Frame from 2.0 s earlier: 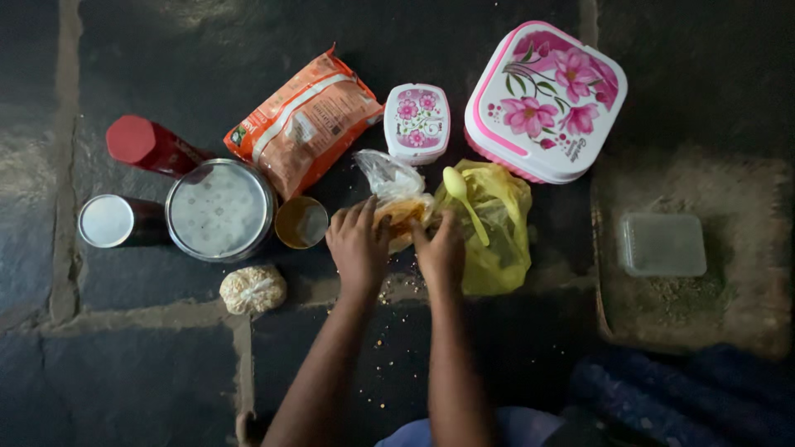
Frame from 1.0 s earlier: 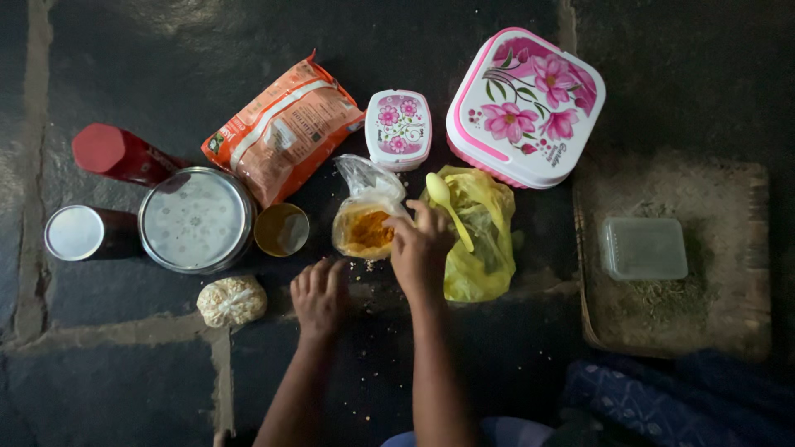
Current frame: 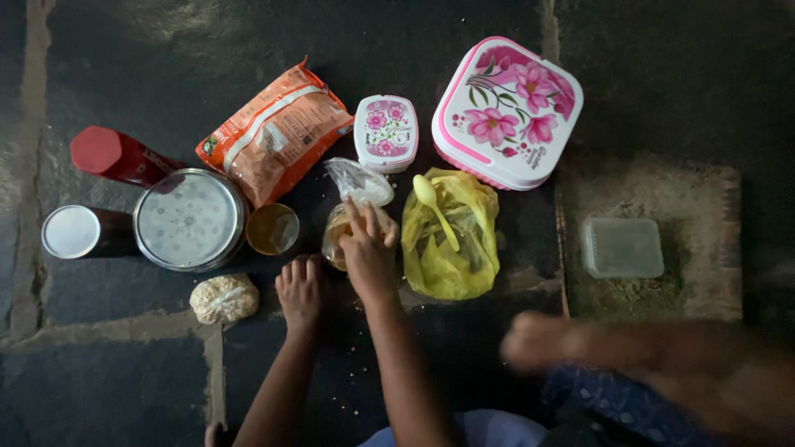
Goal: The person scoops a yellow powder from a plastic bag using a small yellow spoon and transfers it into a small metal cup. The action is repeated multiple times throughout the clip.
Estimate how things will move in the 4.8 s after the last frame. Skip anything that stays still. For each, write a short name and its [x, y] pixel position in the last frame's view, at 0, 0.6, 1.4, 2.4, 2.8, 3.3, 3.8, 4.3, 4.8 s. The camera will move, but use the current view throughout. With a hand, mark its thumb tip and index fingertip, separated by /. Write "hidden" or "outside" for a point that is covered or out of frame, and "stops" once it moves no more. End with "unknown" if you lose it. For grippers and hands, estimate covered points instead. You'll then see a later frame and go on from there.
small metal cup: [272, 228] [272, 228] [272, 228] [272, 228] [275, 233] [288, 229] stops
left hand: [318, 271]/[313, 253] [324, 273]/[315, 255] [328, 277]/[336, 249] [307, 264]/[260, 266] [307, 260]/[251, 252] [295, 269]/[268, 257] [297, 261]/[288, 262] [352, 284]/[349, 260] [346, 271]/[348, 258]
right hand: [348, 245]/[348, 253] [358, 244]/[366, 237] [351, 238]/[351, 236] [371, 233]/[378, 229] [374, 236]/[376, 228] [387, 234]/[382, 221] [366, 238]/[356, 229] [364, 222]/[363, 213] [357, 201]/[355, 179]

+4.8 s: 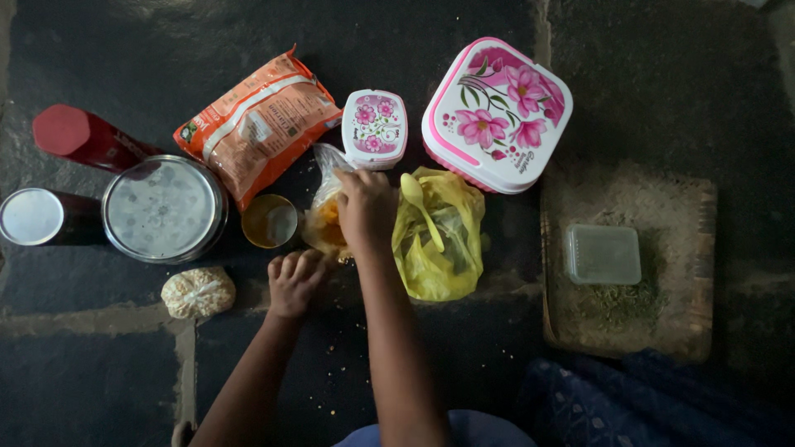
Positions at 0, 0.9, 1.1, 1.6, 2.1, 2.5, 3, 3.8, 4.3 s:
small orange-yellow scoop spoon: hidden hidden hidden hidden [349, 220] [351, 214] [358, 212] [366, 222] [366, 220]
left hand: [327, 267]/[329, 254] [334, 230]/[343, 213] [331, 245]/[332, 225] [307, 250]/[223, 225] [304, 246]/[252, 221] [303, 246]/[252, 220] [305, 252]/[259, 224] [307, 249]/[266, 226] [308, 248]/[267, 228]
right hand: [340, 196]/[340, 172] [377, 257]/[368, 211] [346, 214]/[357, 196] [350, 226]/[347, 213] [358, 226]/[361, 221] [370, 225]/[370, 213] [374, 222]/[374, 213] [382, 224]/[383, 218] [382, 224]/[384, 220]

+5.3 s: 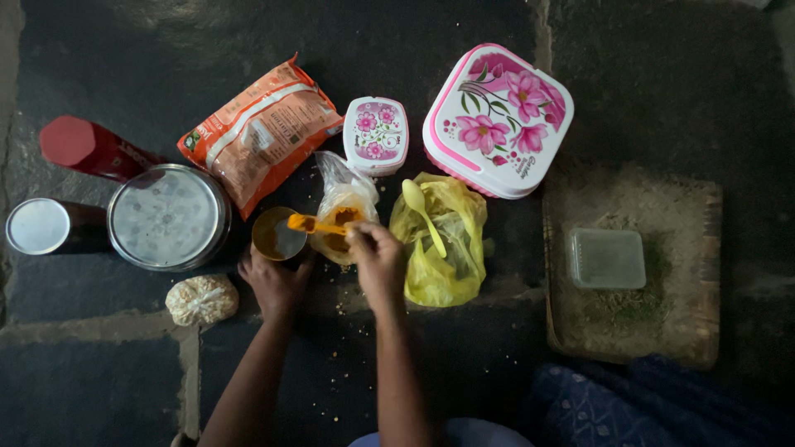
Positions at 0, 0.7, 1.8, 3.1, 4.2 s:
small orange-yellow scoop spoon: [318, 226] [291, 234] [368, 225] [361, 231] [313, 228]
left hand: [312, 257]/[270, 233] [294, 251]/[269, 234] [312, 254]/[268, 232] stops
right hand: [353, 232]/[351, 228] [297, 249]/[296, 236] [388, 232]/[387, 221] [376, 234]/[373, 233] [346, 232]/[340, 229]

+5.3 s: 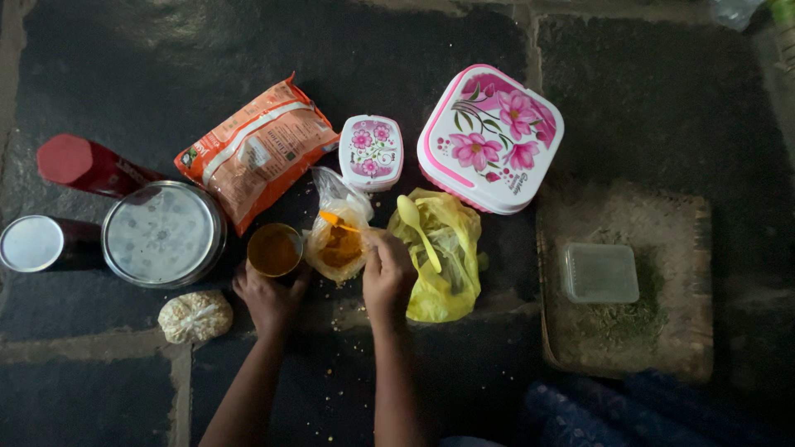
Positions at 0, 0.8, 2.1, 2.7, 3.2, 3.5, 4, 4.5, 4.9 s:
small orange-yellow scoop spoon: [342, 223] [360, 241] [366, 238] [355, 235] [291, 249] [294, 251] [293, 245] stops
right hand: [372, 242]/[368, 235] [382, 247]/[380, 235] [385, 243]/[386, 239] [384, 237]/[379, 238] [305, 261]/[301, 253] [301, 265]/[298, 256] [305, 256]/[304, 247] [309, 255]/[308, 245] [317, 250]/[313, 242]

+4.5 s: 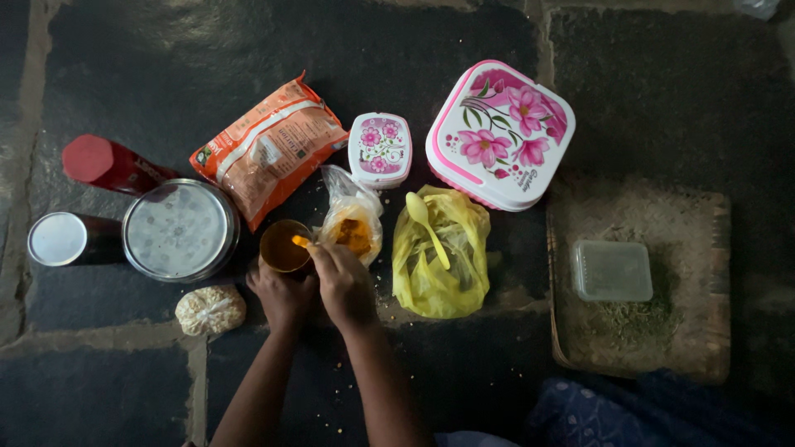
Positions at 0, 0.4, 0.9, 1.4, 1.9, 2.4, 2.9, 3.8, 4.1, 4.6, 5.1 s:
small orange-yellow scoop spoon: [304, 242] [305, 239] [362, 232] [375, 252] [369, 251] [365, 247] [320, 243] [307, 240] [353, 246] [373, 247] [373, 249]
right hand: [318, 253]/[317, 243] [326, 247]/[321, 240] [386, 236]/[385, 231] [389, 247]/[390, 243] [380, 249]/[378, 248] [389, 244]/[385, 241] [351, 244]/[345, 242] [327, 255]/[326, 245] [368, 259]/[369, 252] [386, 251]/[389, 241] [385, 255]/[386, 250]

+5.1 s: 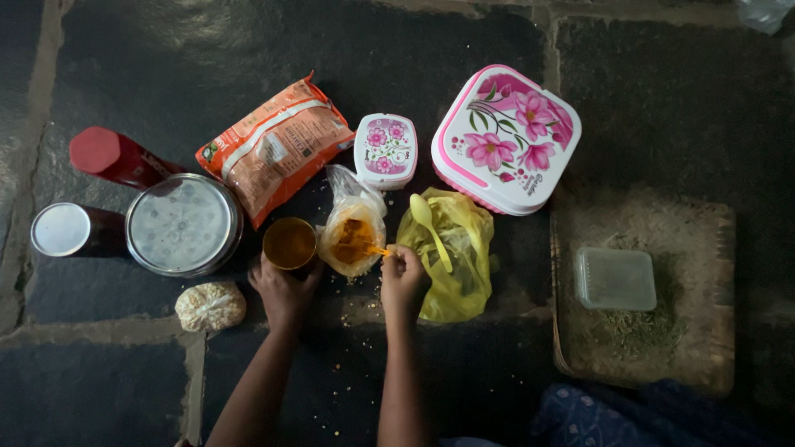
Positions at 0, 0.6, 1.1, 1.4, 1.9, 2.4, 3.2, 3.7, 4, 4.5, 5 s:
small orange-yellow scoop spoon: [378, 251] [373, 253] [375, 248] [358, 242] [302, 245] [301, 245] [307, 239] [371, 245] stops
right hand: [390, 256]/[391, 251] [384, 257]/[382, 252] [393, 252]/[390, 247] [384, 249]/[378, 246] [325, 261]/[321, 251] [323, 262]/[318, 252] [330, 262]/[326, 250] [388, 250]/[388, 242] [388, 252]/[389, 245] [373, 249]/[374, 242] [385, 254]/[382, 247]

